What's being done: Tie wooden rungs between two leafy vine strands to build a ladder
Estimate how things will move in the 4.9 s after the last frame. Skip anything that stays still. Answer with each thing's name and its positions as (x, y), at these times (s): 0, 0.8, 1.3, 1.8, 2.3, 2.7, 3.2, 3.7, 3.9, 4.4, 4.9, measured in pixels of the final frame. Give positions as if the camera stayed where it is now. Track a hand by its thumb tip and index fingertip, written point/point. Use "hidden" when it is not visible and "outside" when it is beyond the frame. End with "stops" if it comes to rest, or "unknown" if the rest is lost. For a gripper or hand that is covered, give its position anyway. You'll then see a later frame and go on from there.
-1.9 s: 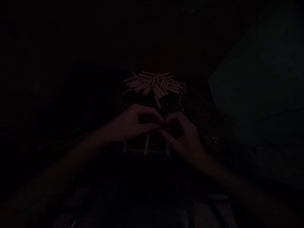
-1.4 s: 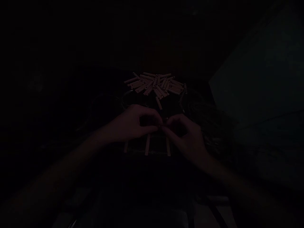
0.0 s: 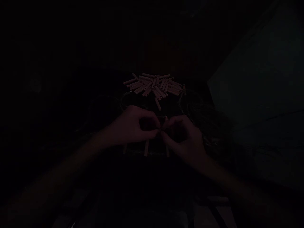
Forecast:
leafy vine ladder with wooden rungs: (157, 136) (160, 136) (160, 137) (162, 135) (162, 136) (162, 136) (161, 136) (163, 136) (164, 136) (163, 135) (161, 134)
left hand: (157, 131)/(159, 131) (159, 134)/(159, 132) (160, 134)/(159, 132) (161, 130)/(161, 128) (160, 130)/(164, 127) (159, 130)/(165, 126) (161, 129)/(167, 124) (161, 128)/(167, 128) (162, 130)/(167, 130) (159, 131)/(163, 126) (163, 127)/(164, 123)
right hand: (163, 134)/(168, 128) (165, 133)/(165, 129) (165, 132)/(168, 130) (168, 132)/(176, 128) (165, 136)/(176, 132) (165, 136)/(174, 128) (168, 132)/(168, 128) (171, 131)/(170, 130) (169, 133)/(170, 132) (165, 132)/(166, 134) (166, 129)/(168, 123)

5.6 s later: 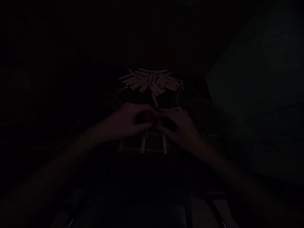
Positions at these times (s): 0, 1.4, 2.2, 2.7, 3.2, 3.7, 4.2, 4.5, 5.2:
leafy vine ladder with wooden rungs: (154, 131) (154, 131) (153, 132) (153, 132) (153, 131) (154, 131) (156, 132) (157, 133) (159, 136)
left hand: (153, 124)/(159, 119) (144, 128)/(148, 130) (143, 129)/(148, 130) (147, 130)/(155, 128) (148, 126)/(151, 128) (154, 124)/(154, 124) (154, 128)/(153, 126) (155, 127)/(155, 126) (158, 131)/(158, 129)
right hand: (157, 127)/(157, 119) (164, 123)/(164, 120) (164, 124)/(164, 119) (159, 129)/(157, 126) (159, 125)/(159, 126) (158, 126)/(157, 124) (160, 126)/(160, 126) (163, 126)/(164, 124) (161, 132)/(167, 124)

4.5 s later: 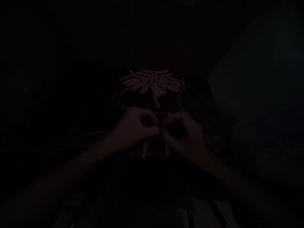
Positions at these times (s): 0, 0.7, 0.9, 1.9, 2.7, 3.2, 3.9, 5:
left hand: (157, 129)/(157, 128) (161, 133)/(161, 132) (162, 135)/(161, 133) (160, 126)/(162, 129) (160, 126)/(159, 126) (155, 126)/(156, 127) (156, 127)/(155, 130) (155, 126)/(159, 122)
right hand: (165, 129)/(166, 127) (163, 135)/(169, 126) (163, 135)/(173, 127) (167, 125)/(167, 132) (165, 124)/(165, 132) (164, 124)/(164, 132) (162, 126)/(162, 132) (163, 130)/(165, 126)

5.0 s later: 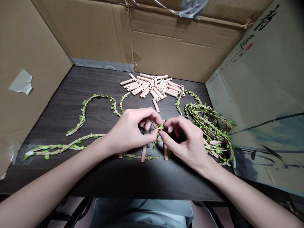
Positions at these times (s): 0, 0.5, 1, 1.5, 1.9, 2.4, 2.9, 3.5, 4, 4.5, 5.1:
leafy vine ladder with wooden rungs: (158, 136) (159, 137) (154, 138) stops
left hand: (155, 130)/(159, 126) (155, 132)/(159, 124) (161, 130)/(157, 132) (154, 132)/(149, 138) (154, 131)/(150, 135) (158, 129)/(153, 136) (158, 130)/(150, 140) (160, 134)/(156, 140) (158, 131)/(154, 139) (152, 131)/(156, 135) (148, 135)/(152, 136)
right hand: (162, 133)/(164, 130) (164, 131)/(165, 126) (161, 130)/(162, 132) (160, 133)/(159, 135) (159, 132)/(159, 133) (159, 132)/(160, 131) (162, 131)/(162, 131) (164, 133)/(164, 135) (164, 134)/(164, 137) (161, 136)/(161, 138) (158, 136)/(159, 139)

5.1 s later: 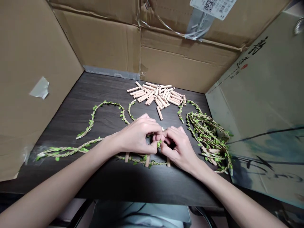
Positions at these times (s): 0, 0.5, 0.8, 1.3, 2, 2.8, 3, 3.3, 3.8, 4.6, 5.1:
leafy vine ladder with wooden rungs: (159, 145) (160, 141) (161, 143) (162, 141) (159, 138) (160, 142) (160, 142) (160, 143) (161, 144) (157, 145) (157, 144)
left hand: (154, 141)/(158, 142) (155, 137)/(160, 139) (157, 138)/(163, 141) (162, 139)/(160, 136) (161, 133)/(159, 136) (161, 137)/(156, 143) (161, 136)/(156, 143) (161, 136)/(157, 142) (161, 136)/(153, 142) (164, 135)/(154, 142) (163, 139)/(149, 141)
right hand: (162, 142)/(163, 145) (164, 139)/(164, 140) (165, 141)/(167, 143) (167, 137)/(169, 140) (167, 136)/(168, 130) (163, 140)/(163, 136) (164, 138)/(165, 137) (163, 140)/(163, 133) (163, 137)/(164, 137) (161, 139)/(162, 136) (159, 140)/(160, 136)

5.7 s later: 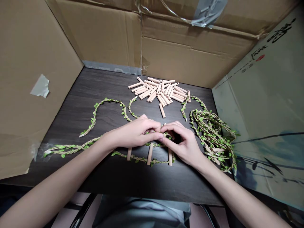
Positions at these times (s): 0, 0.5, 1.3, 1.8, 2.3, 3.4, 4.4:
left hand: (165, 137)/(152, 139) (162, 136)/(149, 138) (158, 134)/(154, 138) (159, 132)/(152, 138) (158, 131)/(152, 137) (157, 137)/(159, 136) (154, 156)/(159, 143)
right hand: (160, 138)/(159, 134) (160, 138)/(157, 135) (159, 137)/(158, 132) (160, 136)/(157, 135) (162, 136)/(156, 133) (167, 131)/(166, 125) (167, 137)/(169, 122)

